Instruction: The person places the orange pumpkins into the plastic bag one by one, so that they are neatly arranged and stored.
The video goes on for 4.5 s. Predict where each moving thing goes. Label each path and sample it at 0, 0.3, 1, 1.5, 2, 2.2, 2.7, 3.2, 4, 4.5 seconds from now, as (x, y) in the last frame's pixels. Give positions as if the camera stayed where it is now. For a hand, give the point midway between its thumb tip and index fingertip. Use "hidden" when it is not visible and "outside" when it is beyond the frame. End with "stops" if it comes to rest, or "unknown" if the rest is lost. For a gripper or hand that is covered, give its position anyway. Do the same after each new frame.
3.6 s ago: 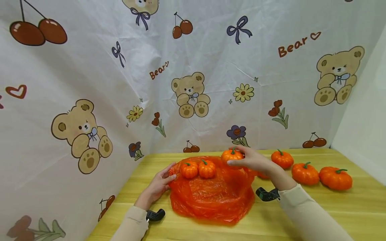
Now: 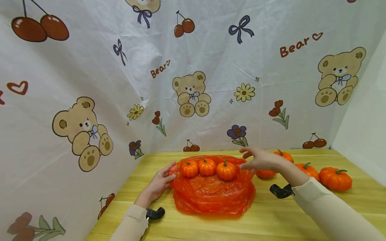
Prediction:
small orange pumpkin: (336, 179) (336, 179) (336, 179) (336, 179) (336, 179) (336, 179) (336, 179) (334, 179) (336, 172) (323, 166)
right hand: (242, 161) (250, 160) (284, 154) (310, 154) (325, 163) (328, 166) (329, 171) (328, 175) (329, 167) (317, 162)

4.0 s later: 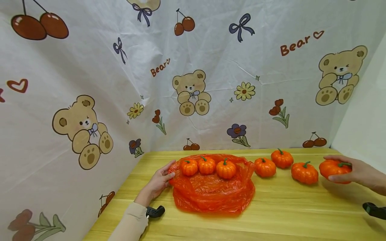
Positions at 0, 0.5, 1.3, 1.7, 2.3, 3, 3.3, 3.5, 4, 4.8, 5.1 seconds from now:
small orange pumpkin: (335, 171) (323, 165) (291, 158) (275, 155) (255, 151) (238, 150) (229, 152) (223, 156) (212, 157) (197, 169) (193, 175)
right hand: (329, 166) (316, 161) (288, 156) (270, 155) (252, 152) (236, 152) (226, 154) (221, 157) (212, 159) (197, 170) (194, 175)

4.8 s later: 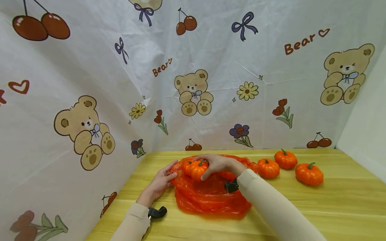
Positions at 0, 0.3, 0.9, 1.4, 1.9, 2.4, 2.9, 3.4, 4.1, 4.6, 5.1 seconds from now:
small orange pumpkin: (200, 170) (195, 176) (194, 180) stops
right hand: (199, 171) (196, 176) (197, 180) (199, 179) (205, 175) (216, 172) (231, 170) (245, 165) (273, 156) (292, 149) (306, 156)

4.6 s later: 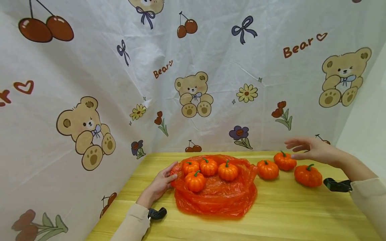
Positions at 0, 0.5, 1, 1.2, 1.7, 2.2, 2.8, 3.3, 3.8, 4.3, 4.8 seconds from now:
small orange pumpkin: (308, 176) (308, 176) (308, 176) (307, 175) (307, 174) (308, 173) (303, 164) (286, 158) (271, 154) (259, 156) (243, 158)
right hand: (291, 150) (305, 157) (306, 166) (305, 168) (305, 171) (306, 171) (301, 162) (284, 158) (269, 156) (259, 158) (244, 160)

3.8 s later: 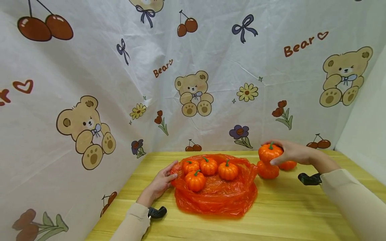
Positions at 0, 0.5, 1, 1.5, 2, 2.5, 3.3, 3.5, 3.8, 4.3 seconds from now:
small orange pumpkin: (271, 153) (259, 155) (243, 157) (229, 160) (218, 165) (213, 174) (214, 180) stops
right hand: (270, 155) (259, 157) (244, 159) (230, 161) (219, 166) (215, 175) (214, 178) (214, 176) (217, 171) (226, 166)

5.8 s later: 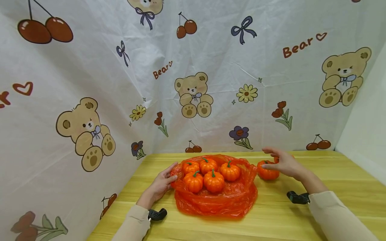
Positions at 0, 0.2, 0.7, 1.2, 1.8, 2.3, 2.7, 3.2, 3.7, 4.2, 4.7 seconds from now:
small orange pumpkin: (268, 171) (268, 171) (267, 171) (268, 169) (266, 159) (257, 157) (249, 159) (241, 164) (235, 177) (235, 184) (236, 184)
right hand: (265, 158) (265, 162) (266, 167) (268, 167) (265, 156) (257, 155) (249, 159) (241, 165) (235, 179) (238, 185) (244, 185)

